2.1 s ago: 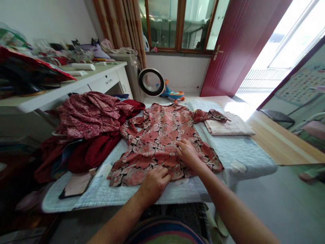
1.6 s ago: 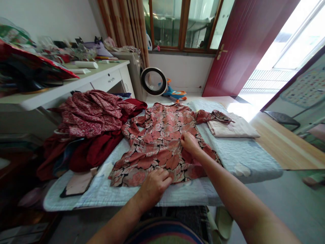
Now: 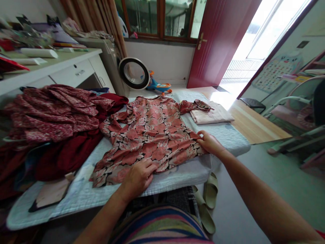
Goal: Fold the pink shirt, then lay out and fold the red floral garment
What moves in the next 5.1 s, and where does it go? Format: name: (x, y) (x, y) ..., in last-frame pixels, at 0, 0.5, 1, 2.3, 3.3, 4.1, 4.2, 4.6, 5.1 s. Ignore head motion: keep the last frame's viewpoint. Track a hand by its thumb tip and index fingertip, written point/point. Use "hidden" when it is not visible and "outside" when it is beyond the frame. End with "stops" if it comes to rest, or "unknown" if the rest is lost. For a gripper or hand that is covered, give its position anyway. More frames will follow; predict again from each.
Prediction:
left hand: (150, 173)/(156, 172) (153, 178)/(161, 172) (152, 179)/(164, 173) (155, 179)/(165, 175) (109, 123)/(111, 123) (121, 120)/(120, 117) (117, 115)/(116, 114) (115, 114)/(119, 112) (118, 144)/(115, 145)
right hand: (198, 140)/(196, 135) (203, 145)/(200, 141) (189, 149)/(188, 149) (191, 154)/(187, 157) (147, 160)/(146, 149) stops

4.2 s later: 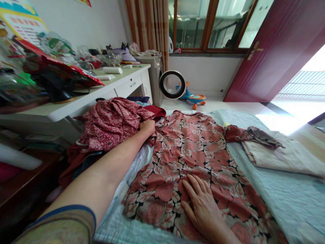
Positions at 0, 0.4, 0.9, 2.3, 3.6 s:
left hand: (155, 129)/(154, 128) (154, 130)/(158, 127) (152, 163)/(149, 164) (142, 167)/(144, 168) (139, 167)/(139, 169)

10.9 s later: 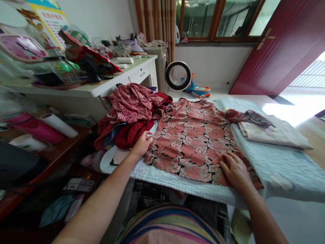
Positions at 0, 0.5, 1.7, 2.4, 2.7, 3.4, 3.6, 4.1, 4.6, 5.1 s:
left hand: (154, 139)/(152, 135) (154, 152)/(158, 143) (180, 157)/(186, 157) (187, 175)/(188, 176) (188, 176)/(189, 177) (165, 158)/(166, 149) (155, 158)/(160, 152) (148, 163)/(152, 164) (165, 157)/(165, 160) (185, 130)/(184, 129)
right hand: (221, 161)/(222, 155) (212, 170)/(212, 160) (201, 159)/(201, 164) (199, 178)/(198, 176) (201, 173)/(199, 175) (205, 173)/(202, 166) (206, 172)/(201, 168) (212, 177)/(208, 179) (233, 167)/(230, 169) (205, 129)/(204, 131)

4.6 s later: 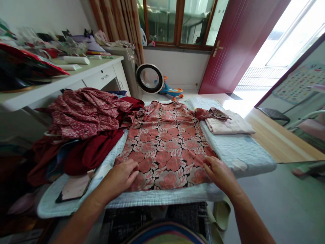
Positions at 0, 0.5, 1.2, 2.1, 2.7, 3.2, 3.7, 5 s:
left hand: (136, 171)/(137, 175) (158, 135)/(158, 133) (169, 118)/(167, 118) (169, 119)/(167, 117) (169, 116)/(166, 114) (168, 117)/(165, 115) (169, 119)/(165, 115) (163, 118)/(160, 114)
right hand: (204, 163)/(202, 165) (178, 130)/(177, 132) (179, 115)/(178, 116) (183, 105)/(182, 105) (183, 101)/(183, 102) (182, 104)/(180, 104) (181, 102)/(180, 102) (175, 109)/(176, 108)

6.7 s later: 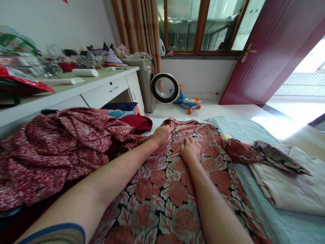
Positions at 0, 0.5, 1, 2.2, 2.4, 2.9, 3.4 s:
left hand: (171, 134)/(172, 133) (172, 125)/(168, 128) (175, 123)/(174, 123) (159, 125)/(157, 124) (158, 125)/(156, 124) (169, 120)/(166, 119) (175, 122)/(174, 119)

